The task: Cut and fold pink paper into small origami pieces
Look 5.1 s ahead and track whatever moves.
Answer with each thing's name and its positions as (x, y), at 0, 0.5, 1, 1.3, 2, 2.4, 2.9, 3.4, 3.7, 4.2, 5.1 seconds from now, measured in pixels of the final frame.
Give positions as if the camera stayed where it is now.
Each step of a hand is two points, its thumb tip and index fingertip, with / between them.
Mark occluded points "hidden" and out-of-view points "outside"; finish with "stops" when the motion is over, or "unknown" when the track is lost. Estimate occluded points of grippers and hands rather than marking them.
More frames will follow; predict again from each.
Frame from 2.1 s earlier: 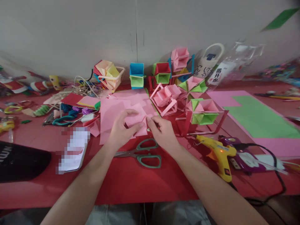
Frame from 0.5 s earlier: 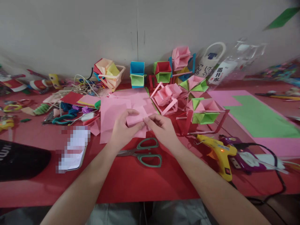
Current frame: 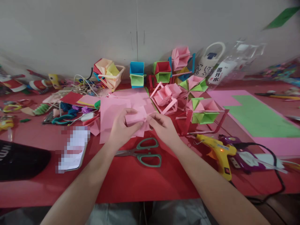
folded pink origami piece: (140, 120) (141, 119) (146, 113) (146, 114) (140, 114) stops
left hand: (141, 121)/(136, 113) (144, 123)/(138, 113) (142, 121)/(135, 111) (143, 122)/(140, 115) (145, 121)/(144, 119) (141, 118)/(141, 120) (141, 119)/(138, 126) (142, 127)/(141, 126) (141, 126)/(134, 129) (142, 124)/(139, 129) (145, 123)/(141, 130)
right hand: (147, 117)/(148, 125) (147, 117)/(149, 124) (154, 111)/(156, 118) (153, 112)/(155, 118) (143, 120)/(148, 124) (147, 117)/(148, 122) (148, 115)/(149, 122) (149, 114)/(151, 122) stops

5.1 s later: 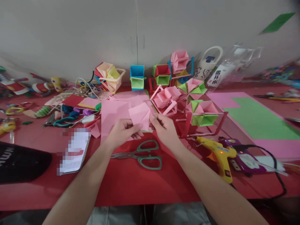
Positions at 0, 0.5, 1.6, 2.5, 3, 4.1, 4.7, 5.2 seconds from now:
left hand: (145, 125)/(141, 132) (145, 123)/(141, 130) (147, 129)/(145, 133) (150, 126)/(146, 124) (149, 126)/(146, 127) (146, 125)/(145, 124) (144, 124)/(135, 129) (141, 129)/(138, 131)
right hand: (150, 116)/(151, 124) (150, 115)/(152, 126) (153, 115)/(155, 124) (152, 115)/(153, 123) (154, 114)/(154, 122) (142, 123)/(148, 131) (144, 123)/(156, 130) (151, 117)/(151, 112)

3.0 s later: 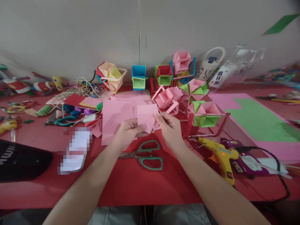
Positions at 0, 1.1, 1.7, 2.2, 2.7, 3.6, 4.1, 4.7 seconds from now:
left hand: (150, 126)/(148, 127) (148, 126)/(147, 124) (145, 125)/(137, 130) (143, 129)/(139, 132) (141, 124)/(141, 120) (138, 121)/(134, 119) (140, 121)/(142, 122) (139, 118)/(138, 113)
right hand: (156, 115)/(156, 122) (144, 123)/(150, 131) (145, 123)/(158, 131) (153, 117)/(153, 113) (154, 118)/(152, 115) (148, 122)/(148, 118) (151, 122)/(148, 117) (156, 125)/(148, 121)

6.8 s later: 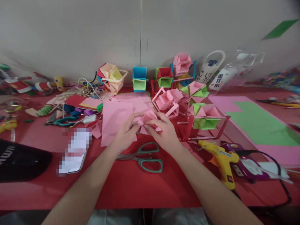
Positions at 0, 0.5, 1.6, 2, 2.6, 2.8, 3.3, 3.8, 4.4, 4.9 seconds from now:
left hand: (141, 124)/(145, 117) (142, 125)/(146, 121) (143, 128)/(145, 122) (144, 126)/(144, 121) (142, 124)/(142, 120) (142, 125)/(140, 120) (142, 126)/(138, 122) (143, 130)/(139, 123) (143, 133)/(140, 125) (143, 135)/(141, 127)
right hand: (147, 126)/(145, 126) (147, 127)/(144, 126) (146, 129)/(145, 129) (146, 129)/(145, 128) (147, 129)/(146, 130) (146, 130)/(145, 131) (146, 134)/(145, 135) stops

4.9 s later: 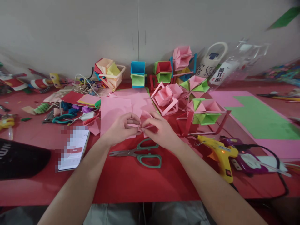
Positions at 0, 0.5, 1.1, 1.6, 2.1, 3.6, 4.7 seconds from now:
folded pink origami piece: (144, 119) (145, 120) (145, 120) (143, 118) (154, 122) (147, 116) (149, 117)
left hand: (142, 131)/(140, 123) (144, 131)/(139, 124) (141, 130)/(136, 120) (134, 123)/(138, 118) (139, 130)/(148, 126) (140, 123)/(135, 120) (145, 125)/(144, 125)
right hand: (143, 129)/(143, 129) (143, 129)/(142, 127) (143, 126)/(146, 112) (148, 121)/(148, 113) (154, 122)/(149, 117) (148, 116)/(148, 113) (146, 119)/(147, 113)

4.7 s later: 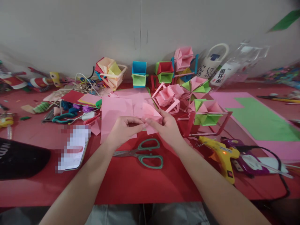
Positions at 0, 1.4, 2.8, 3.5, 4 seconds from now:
left hand: (147, 125)/(146, 126) (147, 126)/(143, 125) (146, 126)/(144, 123) (143, 123)/(142, 121) (142, 120)/(139, 118)
right hand: (148, 119)/(149, 113) (148, 118)/(154, 121) (154, 113)/(163, 124) (151, 117)/(153, 122) (151, 117)/(156, 126)

